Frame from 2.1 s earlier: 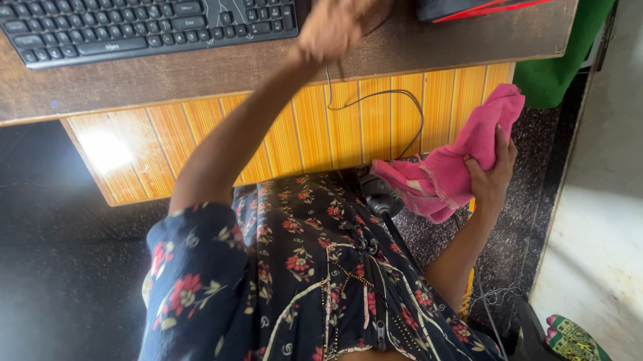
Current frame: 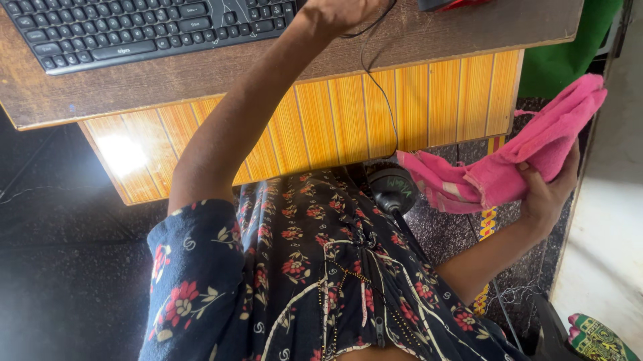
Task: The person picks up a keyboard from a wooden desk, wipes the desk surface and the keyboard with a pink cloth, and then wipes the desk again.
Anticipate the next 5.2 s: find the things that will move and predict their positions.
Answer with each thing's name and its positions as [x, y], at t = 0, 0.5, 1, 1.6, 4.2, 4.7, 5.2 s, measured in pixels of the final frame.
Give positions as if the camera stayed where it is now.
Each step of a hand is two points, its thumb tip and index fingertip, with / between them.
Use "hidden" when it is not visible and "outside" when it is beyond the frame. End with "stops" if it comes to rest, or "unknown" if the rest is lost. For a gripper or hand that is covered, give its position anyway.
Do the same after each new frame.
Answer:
pink cloth: [512, 160] [482, 123] [461, 110] stops
thin black cable: hidden [447, 104] [444, 92] [426, 113] outside outside outside
right hand: [519, 161]/[566, 133] [481, 125]/[497, 87] [395, 176]/[386, 173] [525, 161]/[527, 163] outside unknown

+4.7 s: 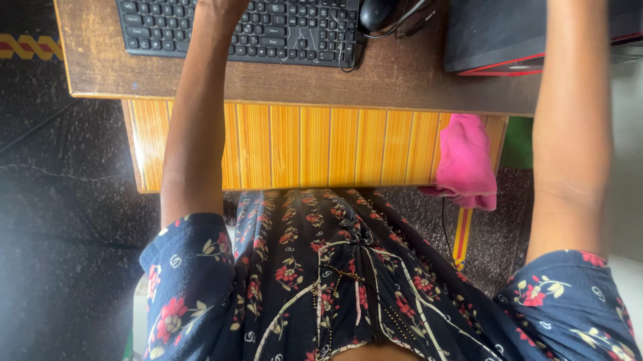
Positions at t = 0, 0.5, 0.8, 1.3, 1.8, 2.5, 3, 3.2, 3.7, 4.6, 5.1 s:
pink cloth: [465, 162] [465, 162] [465, 162] [481, 162] [405, 186] [320, 198] [265, 178] [247, 197] [238, 204] [251, 209] [236, 221]
thin black cable: [440, 43] [427, 34] [422, 93] stops

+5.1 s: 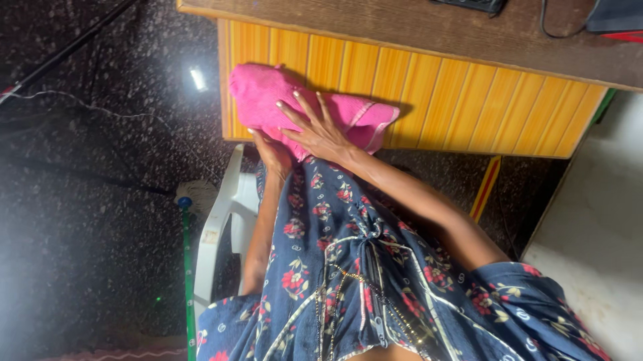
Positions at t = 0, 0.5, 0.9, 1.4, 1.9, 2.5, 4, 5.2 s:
pink cloth: [304, 112] [361, 102] [424, 118] [486, 131] [530, 128] [543, 127] [578, 153] [503, 113]
left hand: [249, 131]/[256, 117] [284, 139]/[293, 132] [284, 138]/[283, 137] [288, 129]/[288, 125] [323, 120]/[297, 118] [409, 95]/[393, 57] [399, 96]/[388, 56] [360, 88]/[339, 62]
right hand: [298, 138]/[279, 127] [344, 98]/[324, 75] [412, 104]/[408, 77] [512, 105]/[530, 81] [563, 108]/[584, 87] [572, 113]/[594, 96] [594, 149]/[642, 133] [507, 87]/[550, 63]

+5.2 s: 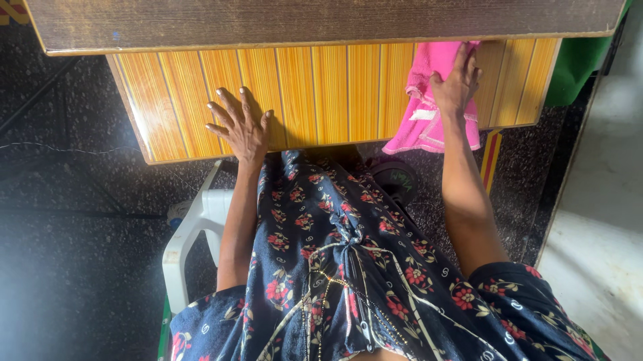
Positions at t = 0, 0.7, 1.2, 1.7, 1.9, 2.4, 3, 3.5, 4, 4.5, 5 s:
pink cloth: [437, 100] [370, 110] [277, 113] [226, 117] [216, 123] [229, 149] [223, 136] [263, 157] [287, 128] [300, 148] [300, 148]
yellow wooden sliding keyboard tray: [337, 95] [337, 95] [337, 95] [337, 95] [337, 95] [337, 95] [337, 95] [337, 95] [337, 95] [353, 117] [359, 118]
left hand: [269, 112]/[242, 90] [267, 114]/[245, 89] [224, 135]/[199, 113] [184, 150]/[151, 134] [162, 158]/[135, 144] [143, 160]/[128, 142] [146, 170]/[156, 154] [175, 169]/[165, 174] [195, 177]/[200, 169] [196, 178]/[202, 163] [198, 177]/[204, 161]
right hand: [436, 72]/[471, 39] [357, 94]/[370, 57] [259, 117]/[243, 79] [213, 117]/[171, 91] [207, 131]/[162, 106] [217, 176]/[182, 162] [219, 142]/[177, 138] [265, 167]/[226, 162] [318, 126]/[328, 100] [432, 137]/[426, 134] [435, 153]/[432, 149]

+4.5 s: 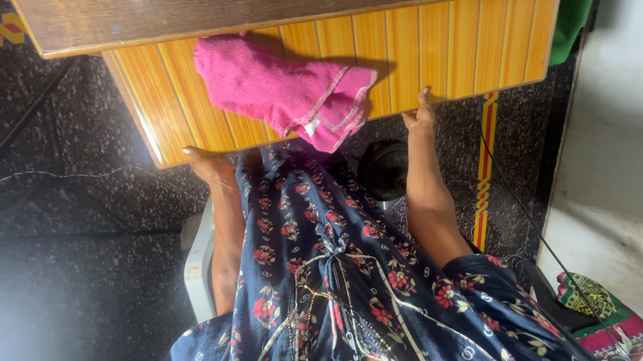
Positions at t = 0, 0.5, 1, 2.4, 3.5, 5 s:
pink cloth: [284, 90] [284, 90] [284, 90] [284, 90] [219, 89] [317, 55]
yellow wooden sliding keyboard tray: [342, 70] [348, 70] [349, 68] [328, 66] [319, 71] [319, 71]
left hand: [184, 151]/[190, 136] [185, 149]/[191, 133] [192, 169]/[192, 154] [210, 178]/[215, 157] [212, 172]/[227, 159] [208, 173]/[220, 159]
right hand: [428, 85]/[422, 84] [432, 102]/[429, 100] [435, 109]/[427, 103] [415, 118]/[398, 118] [207, 95]/[163, 93] [303, 15]/outside

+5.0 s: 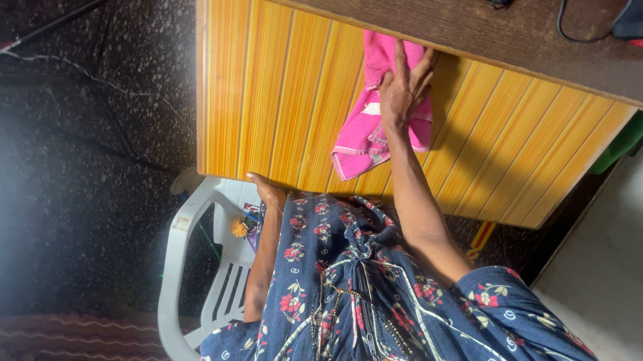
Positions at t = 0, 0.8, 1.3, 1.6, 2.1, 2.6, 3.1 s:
pink cloth: [387, 105] [468, 128] [529, 141] [545, 144] [535, 188] [497, 203] [520, 175]
left hand: [247, 174]/[258, 164] [245, 178]/[256, 166] [239, 181]/[249, 162] [238, 179]/[246, 159] stops
right hand: [392, 70]/[400, 40] [486, 101]/[491, 76] [586, 121]/[618, 83] [608, 132]/outside [578, 173]/[603, 169] [545, 203]/[571, 199] [560, 167]/[606, 160]

